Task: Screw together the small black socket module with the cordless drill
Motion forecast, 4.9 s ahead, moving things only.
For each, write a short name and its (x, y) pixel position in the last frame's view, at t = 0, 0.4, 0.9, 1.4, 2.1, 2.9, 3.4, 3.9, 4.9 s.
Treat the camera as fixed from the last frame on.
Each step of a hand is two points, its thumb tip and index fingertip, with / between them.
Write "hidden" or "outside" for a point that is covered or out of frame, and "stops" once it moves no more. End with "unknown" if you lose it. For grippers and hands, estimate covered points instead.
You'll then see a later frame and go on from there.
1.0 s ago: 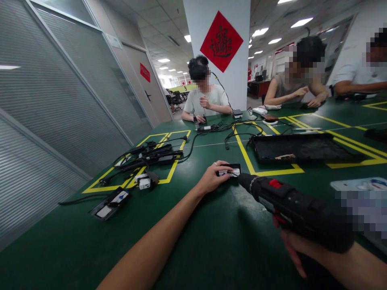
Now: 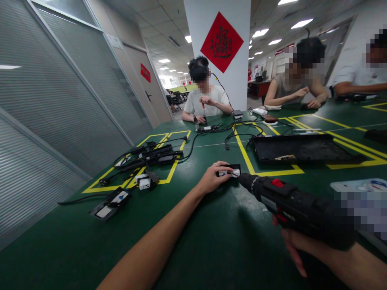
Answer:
right hand: (274, 232)/(273, 226) (269, 228)/(270, 222) (272, 229)/(272, 225) (263, 228)/(267, 225) (272, 228)/(274, 226) (277, 229)/(275, 223) (279, 228)/(276, 223) (278, 228)/(274, 224) (277, 225)/(274, 218)

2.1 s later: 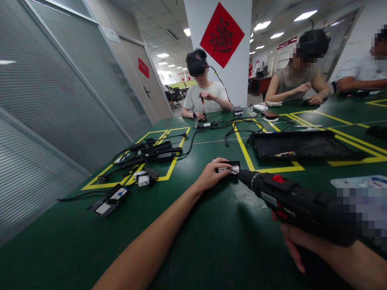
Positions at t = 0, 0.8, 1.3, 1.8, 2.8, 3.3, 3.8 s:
right hand: (271, 225)/(273, 223) (276, 226)/(275, 221) (278, 225)/(276, 221) (277, 225)/(274, 222) (276, 222)/(273, 215) unknown

